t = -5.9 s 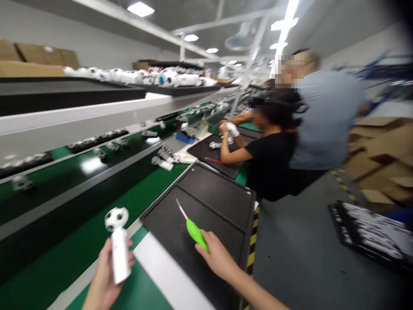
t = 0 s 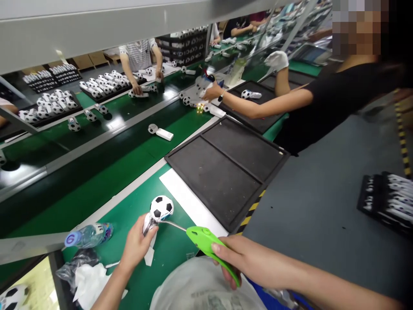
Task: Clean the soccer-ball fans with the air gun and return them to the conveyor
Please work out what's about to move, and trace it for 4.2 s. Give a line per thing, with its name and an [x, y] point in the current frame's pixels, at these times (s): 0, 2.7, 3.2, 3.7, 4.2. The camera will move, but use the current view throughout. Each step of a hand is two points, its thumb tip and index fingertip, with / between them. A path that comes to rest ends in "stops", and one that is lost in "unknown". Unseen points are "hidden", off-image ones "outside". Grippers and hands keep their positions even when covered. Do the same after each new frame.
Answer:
white soccer-ball fan: [157, 215] [137, 149] stops
white soccer-ball fan: [14, 299] [14, 299] outside outside [116, 246]

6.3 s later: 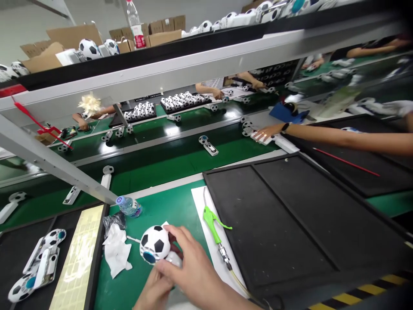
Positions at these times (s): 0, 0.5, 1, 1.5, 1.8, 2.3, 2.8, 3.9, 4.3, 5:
white soccer-ball fan: [160, 250] [165, 248] [166, 251] [132, 271] [128, 276] [139, 258] [148, 250] [151, 256] [155, 249] [149, 256]
left hand: [171, 268]/[174, 247] [158, 240]/[179, 265] [161, 242]/[175, 256] [114, 266]/[128, 287] [114, 273]/[120, 289] [123, 290]/[122, 281] [119, 275]/[130, 257] [125, 267]/[123, 249] [134, 259]/[134, 240] unknown
right hand: [160, 264]/[161, 228] [173, 233]/[168, 211] [171, 232]/[169, 216] [132, 256]/[140, 234] [124, 261]/[137, 237] [123, 268]/[133, 244] [127, 270]/[150, 230] [146, 265]/[154, 237] [152, 264]/[161, 226] [130, 283]/[141, 235]

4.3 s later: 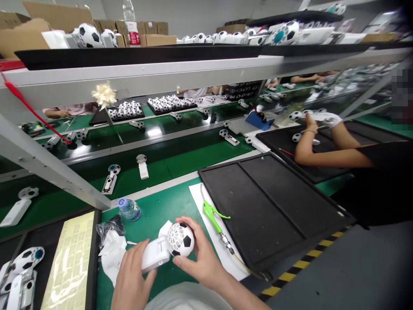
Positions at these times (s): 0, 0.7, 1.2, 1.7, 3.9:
white soccer-ball fan: [168, 247] [175, 246] [156, 249] [152, 251] [208, 161]
right hand: [177, 260]/[181, 221] [163, 281]/[161, 233] [159, 269]/[154, 231] [162, 257]/[158, 222] [205, 183]/[206, 176]

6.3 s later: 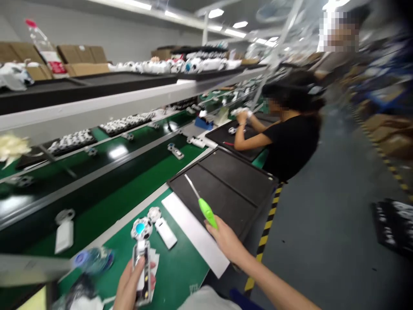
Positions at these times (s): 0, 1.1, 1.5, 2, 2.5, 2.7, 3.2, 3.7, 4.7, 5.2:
green air blow gun: [208, 214] [210, 279] [212, 263] [217, 261] [212, 242] [196, 229] [180, 237] stops
white soccer-ball fan: [142, 258] [156, 249] [145, 246] [156, 226] [159, 230] [157, 234] outside outside outside outside
thin white stick tool: hidden hidden [111, 295] [111, 295] [111, 295] [111, 295] [111, 295] outside outside outside
left hand: [144, 259]/[148, 264] [150, 267]/[148, 255] [147, 251]/[145, 250] [154, 242]/[150, 235] [154, 245]/[150, 238] [157, 249]/[149, 243] unknown
right hand: [207, 228]/[203, 223] [212, 278]/outside [215, 259]/[230, 295] [220, 262]/[221, 290] [210, 244]/[209, 261] [194, 233]/[199, 232] [162, 256]/[161, 251] outside outside outside

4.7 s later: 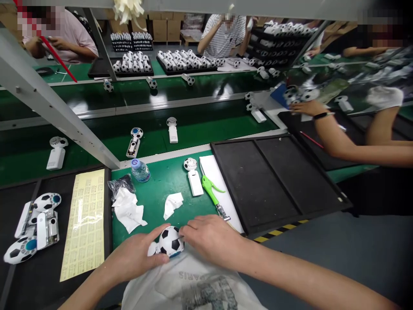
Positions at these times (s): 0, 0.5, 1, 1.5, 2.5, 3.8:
white soccer-ball fan: [166, 244] [170, 242] [171, 241] [169, 243] hidden [150, 196]
thin white stick tool: [183, 236] [187, 231] [221, 211] [212, 208] hidden [169, 196]
left hand: [165, 255]/[168, 225] [169, 252]/[170, 223] [172, 250]/[171, 222] [171, 254]/[172, 225] unknown
right hand: [184, 238]/[187, 238] [188, 233]/[188, 234] [189, 233]/[191, 236] [180, 254]/[190, 238] [170, 229]/[176, 226] [200, 202]/[197, 195]

